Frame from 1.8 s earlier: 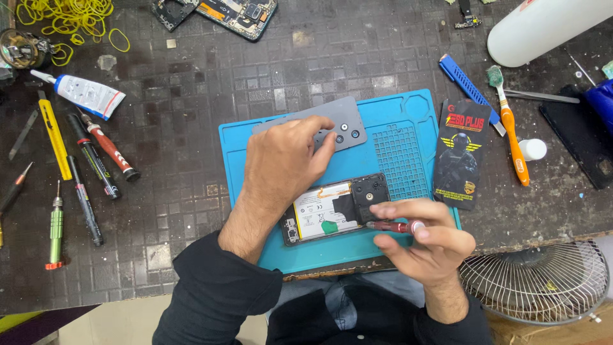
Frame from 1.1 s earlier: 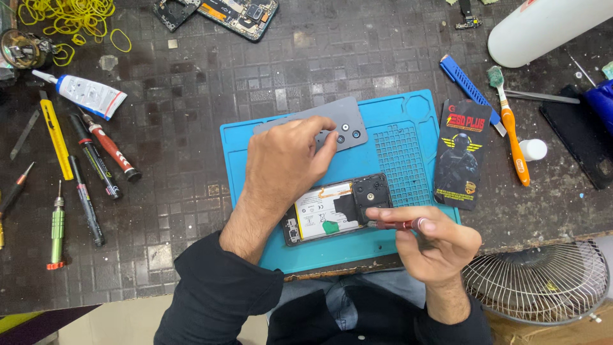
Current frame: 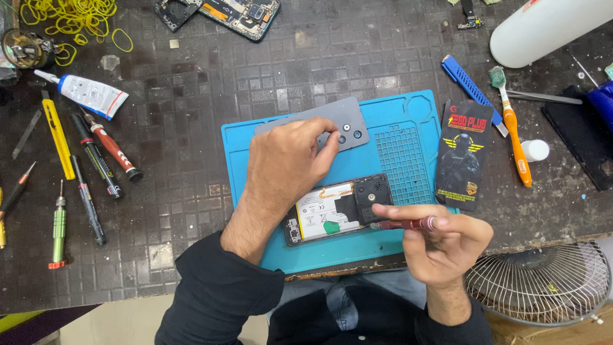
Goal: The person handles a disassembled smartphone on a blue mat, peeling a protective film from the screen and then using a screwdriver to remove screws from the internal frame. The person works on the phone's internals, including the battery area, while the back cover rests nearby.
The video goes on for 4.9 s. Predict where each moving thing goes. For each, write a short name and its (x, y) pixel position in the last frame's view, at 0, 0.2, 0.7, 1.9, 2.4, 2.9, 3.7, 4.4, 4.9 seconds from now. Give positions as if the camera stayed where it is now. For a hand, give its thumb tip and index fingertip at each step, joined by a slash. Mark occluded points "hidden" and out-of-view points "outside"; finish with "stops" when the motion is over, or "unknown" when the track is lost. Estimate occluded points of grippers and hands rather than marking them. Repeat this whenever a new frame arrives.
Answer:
red precision screwdriver: (405, 224) (402, 230) (404, 225) (434, 216) (457, 199) (439, 185) (436, 186) (412, 182) (419, 172)
left hand: (336, 135)/(333, 132) (336, 135)/(333, 132) (337, 136)/(334, 133) (372, 228)/(371, 213) (347, 158)/(348, 151) (352, 157)/(353, 143) (362, 166)/(362, 156) stops
right hand: (404, 228)/(441, 218) (393, 230)/(439, 223) (400, 228)/(435, 215) (440, 212)/(484, 209) (457, 195)/(508, 195) (439, 183)/(481, 187) (438, 186)/(478, 192) (405, 185)/(445, 180) (410, 172)/(454, 164)

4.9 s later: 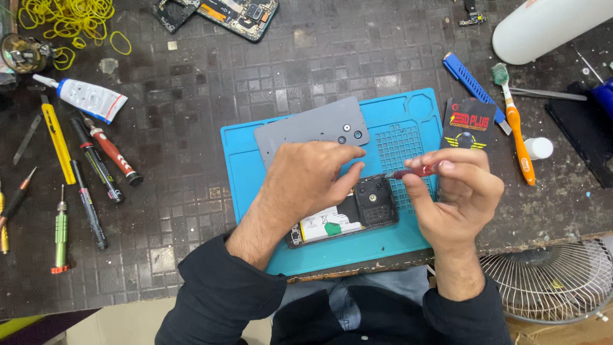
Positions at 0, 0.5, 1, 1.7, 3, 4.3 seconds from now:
red precision screwdriver: (417, 172) (420, 172) (417, 170) (423, 168) (375, 176) (337, 115)
left hand: (360, 166)/(359, 155) (360, 166)/(359, 155) (361, 165)/(360, 156) (363, 172)/(366, 160) (354, 149)/(356, 140) (306, 105)/(302, 99)
right hand: (408, 172)/(451, 163) (411, 173)/(452, 162) (407, 176)/(450, 161) (420, 169)/(459, 161) (380, 181)/(387, 169) (332, 129)/(344, 113)

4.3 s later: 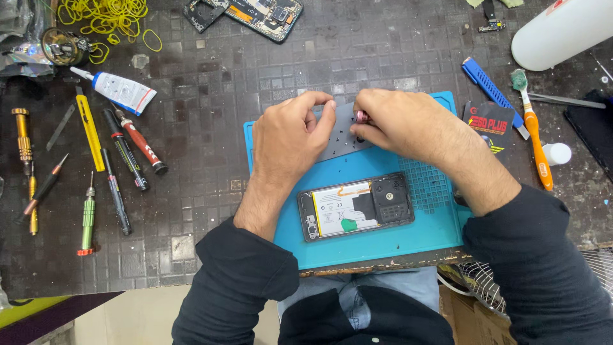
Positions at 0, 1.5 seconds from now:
red precision screwdriver: (361, 118) (392, 146)
right hand: (355, 132)/(368, 117) (384, 154)/(384, 124)

